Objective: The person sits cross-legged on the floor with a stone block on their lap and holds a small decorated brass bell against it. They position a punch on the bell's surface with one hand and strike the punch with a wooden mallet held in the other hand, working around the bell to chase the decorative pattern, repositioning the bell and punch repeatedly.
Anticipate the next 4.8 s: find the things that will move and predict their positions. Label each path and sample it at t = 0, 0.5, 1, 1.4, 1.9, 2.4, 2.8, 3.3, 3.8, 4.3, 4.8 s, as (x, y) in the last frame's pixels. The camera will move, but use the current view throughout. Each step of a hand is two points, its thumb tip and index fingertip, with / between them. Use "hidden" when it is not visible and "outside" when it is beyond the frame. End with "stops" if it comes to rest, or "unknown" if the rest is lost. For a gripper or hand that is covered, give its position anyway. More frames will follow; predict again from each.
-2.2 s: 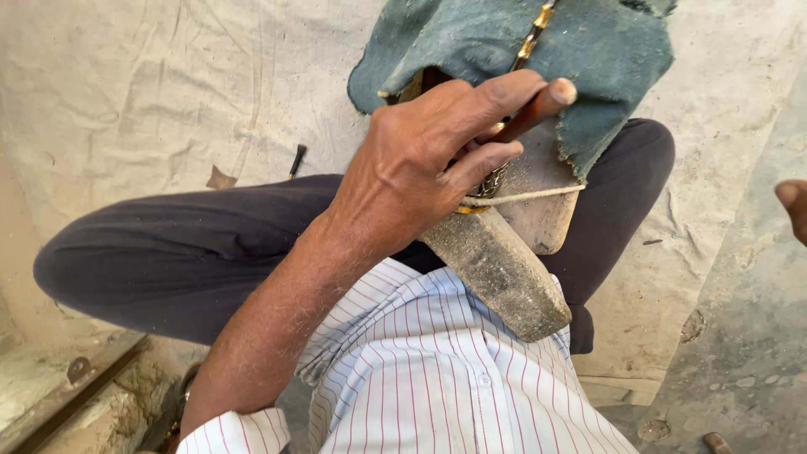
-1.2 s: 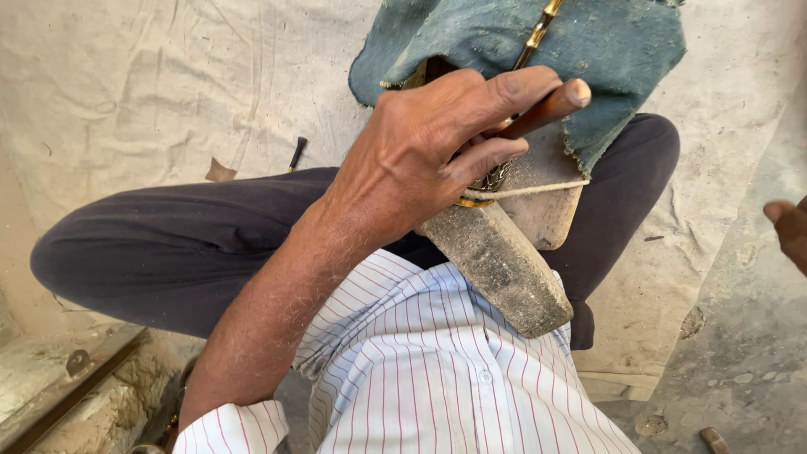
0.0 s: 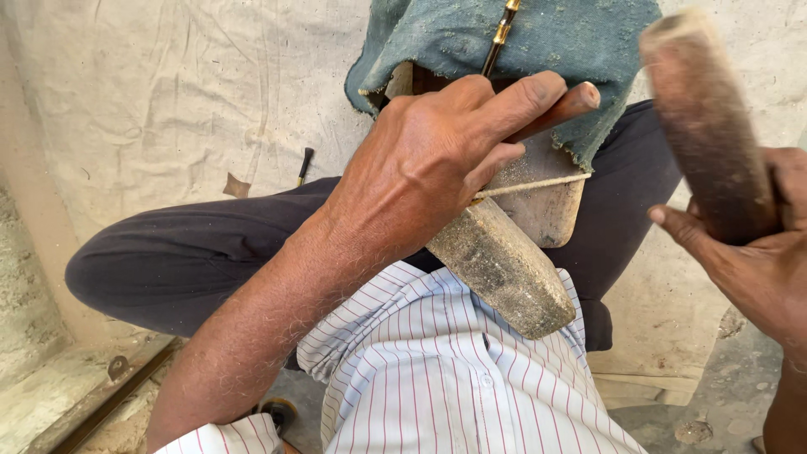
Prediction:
wooden mallet stick: (709, 132) (762, 206) (752, 229) (736, 236) (731, 195) (754, 123) (776, 179) (781, 192) (791, 203) (805, 192) outside
wooden-handled engraving punch: (545, 119) (551, 125) (556, 159) (551, 179) (525, 81) (548, 102) (556, 103) (557, 99) (556, 99) (550, 93) (547, 88)
left hand: (516, 150)/(556, 89) (519, 148)/(562, 95) (545, 171)/(581, 141) (561, 187)/(571, 165) (507, 126)/(531, 49) (518, 141)/(553, 80) (519, 138)/(575, 62) (530, 141)/(587, 48) (527, 140)/(578, 53) (526, 137)/(567, 45) (529, 133)/(565, 37)
right hand: (663, 218)/(714, 180) (686, 203)/(724, 176) (679, 219)/(706, 214) (633, 223)/(656, 230) (685, 210)/(722, 183) (709, 201)/(731, 165) (730, 187)/(741, 148) (725, 182)/(751, 157) (740, 200)/(754, 190) (740, 177)/(773, 142) (762, 181)/(780, 155)

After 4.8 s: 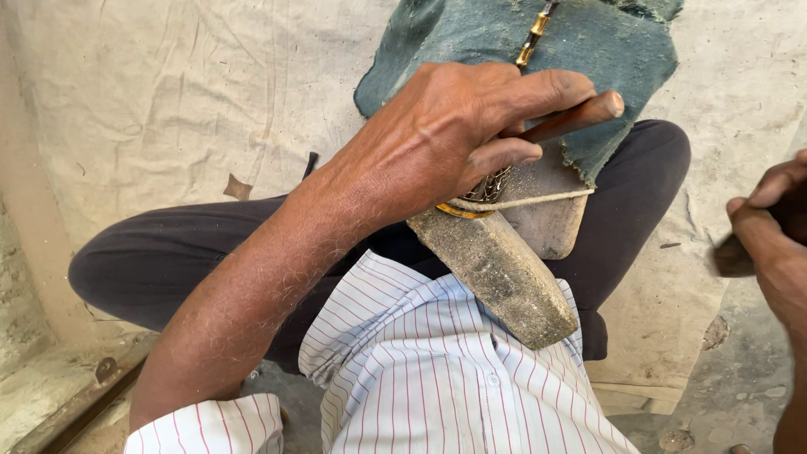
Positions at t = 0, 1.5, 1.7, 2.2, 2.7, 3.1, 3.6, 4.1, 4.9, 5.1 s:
wooden mallet stick: (784, 221) (721, 112) (784, 240) outside (801, 224) outside outside (782, 184) (731, 101) outside
wooden-handled engraving punch: (565, 122) (549, 108) (549, 108) (545, 100) (542, 97) (541, 101) (542, 104) (539, 108) (536, 113) (535, 114)
left hand: (544, 159)/(586, 82) (525, 153)/(562, 69) (527, 150)/(564, 66) (524, 145)/(554, 64) (526, 141)/(551, 57) (527, 147)/(549, 66) (525, 146)/(542, 68) (532, 142)/(547, 62) (518, 152)/(538, 77) (512, 154)/(535, 81)
right hand: (741, 206)/(757, 183) (777, 197)/(775, 181) (778, 193)/(776, 178) (782, 182)/(778, 167) (791, 175)/(787, 160) (792, 176)/(788, 161) (798, 182)/(794, 166) (803, 178)/(798, 164) (806, 178)/(799, 164) outside/(803, 165)

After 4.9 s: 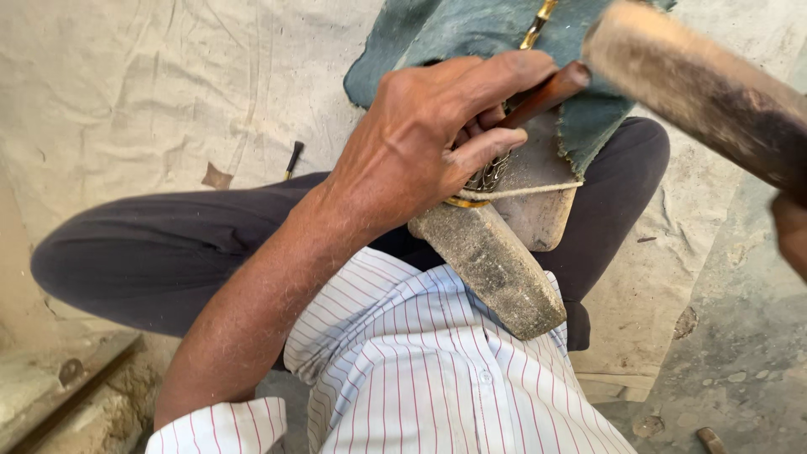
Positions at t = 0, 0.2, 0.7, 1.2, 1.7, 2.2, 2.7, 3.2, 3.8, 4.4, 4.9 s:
wooden mallet stick: (706, 101) (804, 80) (701, 95) outside (803, 80) outside outside outside (739, 94) (692, 145) (632, 197)
wooden-handled engraving punch: (540, 101) (537, 103) (536, 94) (530, 99) (532, 109) (538, 77) (546, 92) (546, 93) (543, 100) (526, 112) (442, 109)
left hand: (518, 141)/(546, 64) (511, 143)/(540, 69) (516, 137)/(547, 50) (514, 141)/(532, 69) (513, 148)/(533, 79) (524, 125)/(556, 40) (519, 137)/(554, 58) (522, 136)/(563, 53) (521, 142)/(559, 61) (520, 142)/(560, 80) (450, 191)/(439, 106)
right hand: (771, 176)/(765, 162) (775, 177)/(768, 163) (775, 174)/(770, 161) (781, 180)/(776, 166) (781, 192)/(776, 178) (781, 192)/(774, 177) (783, 182)/(775, 169) (777, 185)/(773, 172) (761, 177)/(764, 192) (765, 203)/(782, 180) (585, 221)/(606, 191)

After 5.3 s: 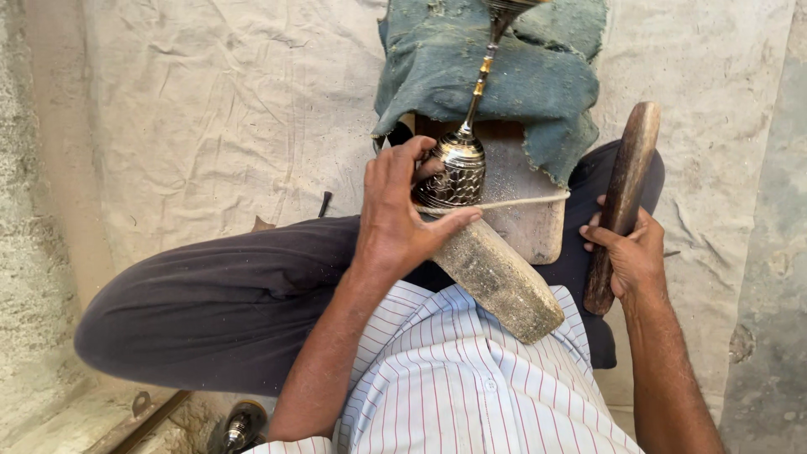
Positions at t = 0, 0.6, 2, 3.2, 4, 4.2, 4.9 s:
wooden mallet stick: (622, 206) (631, 214) (616, 201) (596, 208) (679, 211) (687, 212) (645, 199)
wooden-handled engraving punch: (386, 149) hidden (420, 223) (486, 194) (493, 196) stops
left hand: (474, 218)/(427, 138) (392, 291)/(382, 274) (407, 231)/(416, 200) (486, 212)/(501, 168) (492, 212)/(503, 177) (490, 211)/(501, 170) (489, 209)/(504, 170)
right hand: (585, 229)/(598, 202) (589, 235)/(604, 209) (580, 228)/(592, 202) (610, 273)/(631, 242) (613, 273)/(622, 261) (616, 269)/(637, 242) (626, 269)/(634, 240)

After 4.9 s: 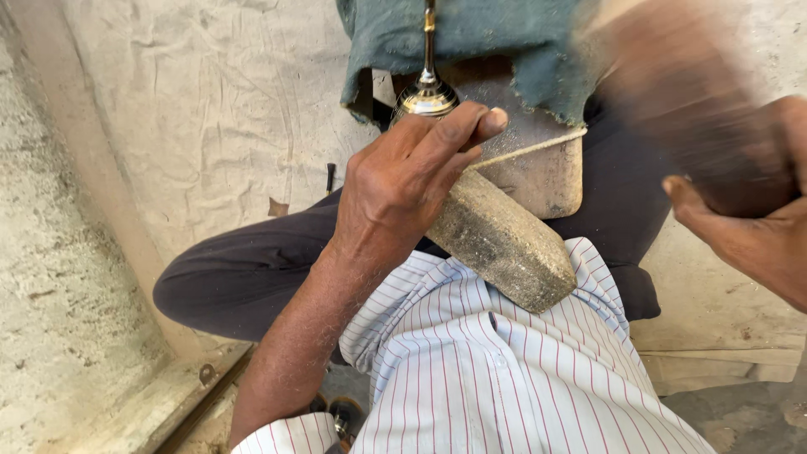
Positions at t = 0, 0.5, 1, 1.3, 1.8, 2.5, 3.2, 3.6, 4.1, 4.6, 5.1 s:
wooden mallet stick: (694, 107) (634, 130) (654, 120) (745, 93) (639, 127) (711, 97) (660, 123) (786, 107) (775, 104) (632, 161) (759, 114)
wooden-handled engraving punch: (474, 135) (477, 133) (479, 132) (480, 133) (476, 132) (476, 133) (476, 137) (477, 138) (482, 141) (480, 155) (478, 130)
left hand: (476, 156)/(481, 103) (475, 157)/(478, 98) (478, 152)/(483, 98) (477, 152)/(480, 105) (476, 149)/(477, 105) (476, 155)/(479, 105) (475, 161)/(479, 106) (473, 158)/(478, 108) (474, 156)/(481, 112) (472, 166)/(488, 126) (474, 155)/(479, 109)
right hand: (669, 203)/(679, 164) (685, 198)/(690, 163) (669, 196)/(685, 162) (679, 201)/(684, 167) (673, 201)/(684, 181) (668, 194)/(690, 161) (678, 205)/(706, 177) (777, 160)/(752, 154) (667, 198)/(697, 184) (668, 221)/(695, 194) (669, 197)/(691, 201)

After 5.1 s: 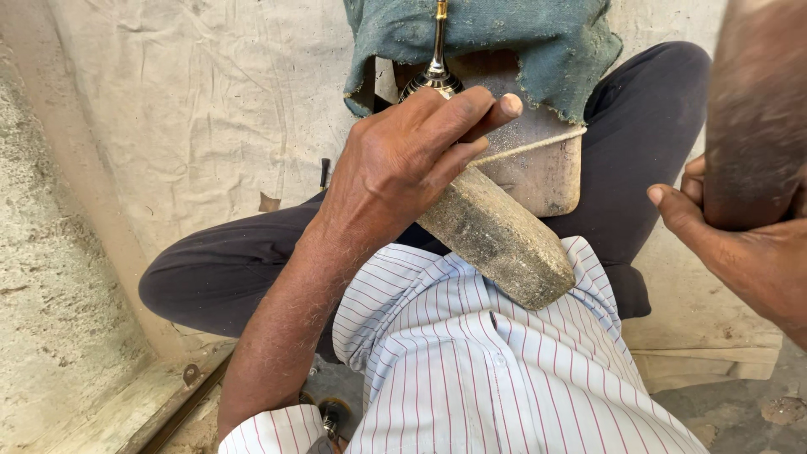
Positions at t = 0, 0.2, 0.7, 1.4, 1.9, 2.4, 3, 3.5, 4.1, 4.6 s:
wooden mallet stick: (757, 116) (635, 172) (710, 133) (634, 112) (683, 80) (777, 90) (786, 84) (666, 106) (806, 79) (769, 76)
wooden-handled engraving punch: (484, 124) (492, 153) (449, 99) (478, 99) (482, 92) stops
left hand: (478, 149)/(487, 101) (487, 152)/(495, 135) (460, 129)/(452, 65) (471, 128)/(477, 58) (474, 124)/(484, 53) (474, 123)/(479, 60) (475, 121)/(484, 60) (478, 122)/(484, 58) (476, 119)/(488, 50) (478, 123)/(483, 57)
right hand: (666, 196)/(687, 201) (665, 221)/(690, 200) (656, 183)/(676, 136) (667, 195)/(700, 148) (651, 190)/(677, 146) (681, 174)/(708, 149) (685, 181)/(720, 158) (694, 165)/(714, 141) (694, 174)/(730, 136) (699, 171)/(718, 170)

